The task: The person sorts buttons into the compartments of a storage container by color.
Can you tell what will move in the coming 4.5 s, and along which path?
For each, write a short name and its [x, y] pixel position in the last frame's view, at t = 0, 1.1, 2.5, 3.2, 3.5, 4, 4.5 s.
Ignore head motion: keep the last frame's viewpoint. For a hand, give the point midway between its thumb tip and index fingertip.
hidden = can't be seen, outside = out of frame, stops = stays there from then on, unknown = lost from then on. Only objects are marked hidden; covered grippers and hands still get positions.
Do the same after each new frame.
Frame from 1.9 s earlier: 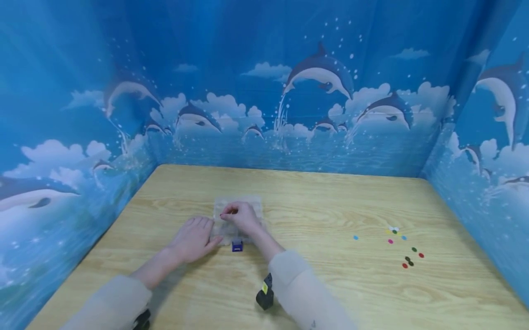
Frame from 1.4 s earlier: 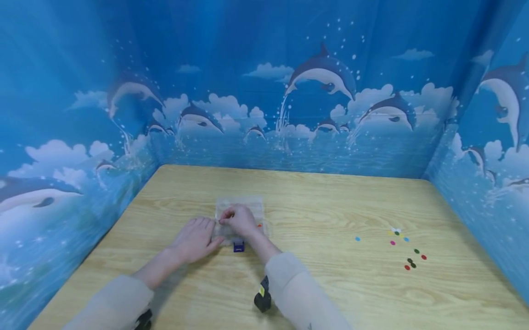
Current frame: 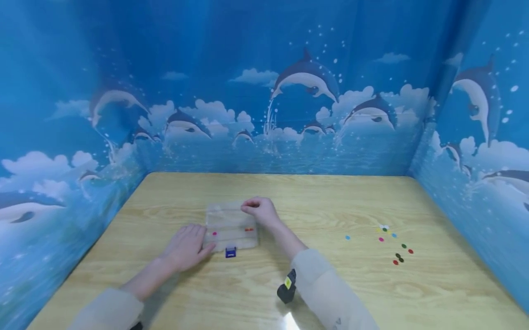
right hand: [241, 207] [278, 203] [322, 205] [343, 206] [352, 209] [370, 212] [385, 221]

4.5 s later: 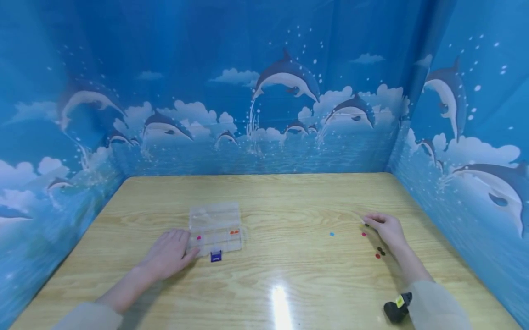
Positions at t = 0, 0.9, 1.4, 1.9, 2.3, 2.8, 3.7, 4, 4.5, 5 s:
pink button: [364, 234] [364, 234] [364, 234] [363, 233] [364, 234] [364, 230] [347, 215] [335, 211] [313, 207] [298, 205]
right hand: [366, 217] [364, 226] [361, 232] [361, 234] [362, 236] [364, 230] [347, 214] [335, 210] [314, 207] [299, 205]

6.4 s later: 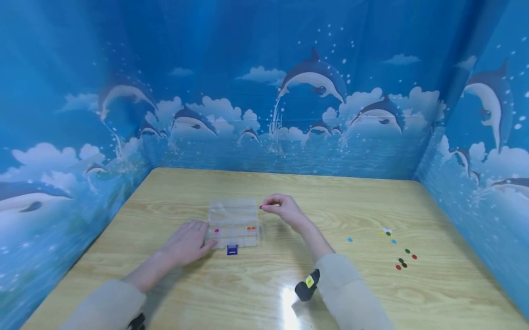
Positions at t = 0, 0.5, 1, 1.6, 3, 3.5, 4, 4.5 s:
pink button: [260, 207] [248, 209] [235, 212] [223, 217] [218, 229] stops
right hand: [261, 207] [249, 209] [236, 212] [222, 217] [214, 222] [222, 213] [238, 205] [259, 198]

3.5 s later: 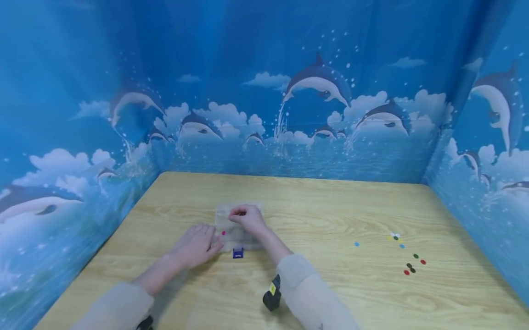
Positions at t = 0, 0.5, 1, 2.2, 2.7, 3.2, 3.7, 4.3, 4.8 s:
right hand: [228, 216] [244, 208] [264, 201] [315, 199] [338, 202] [359, 209] [380, 213] [399, 219] [400, 228]

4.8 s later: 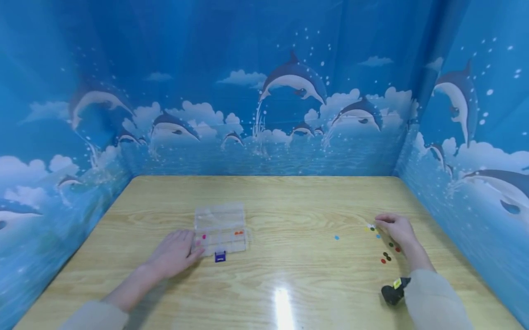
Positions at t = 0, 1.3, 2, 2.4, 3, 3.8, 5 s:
white button: [374, 225] [374, 226] [373, 225] [373, 222] [362, 212] [340, 209] [316, 207]
right hand: [376, 219] [375, 227] [374, 220] [374, 217] [363, 211] [340, 206] [317, 205]

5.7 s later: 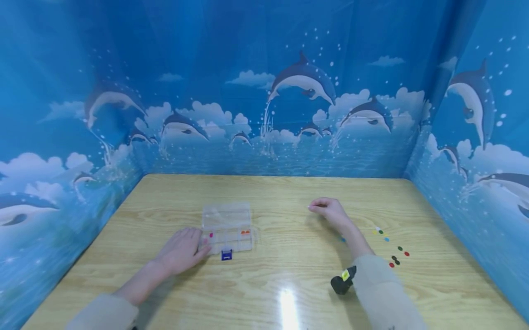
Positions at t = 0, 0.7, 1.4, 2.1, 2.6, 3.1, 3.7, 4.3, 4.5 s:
white button: [308, 207] [291, 207] [274, 211] [259, 215] [248, 217] [236, 220] [228, 223] [222, 225] [222, 226]
right hand: [309, 207] [291, 206] [274, 210] [258, 213] [247, 215] [236, 220] [227, 222] [221, 225] [220, 225]

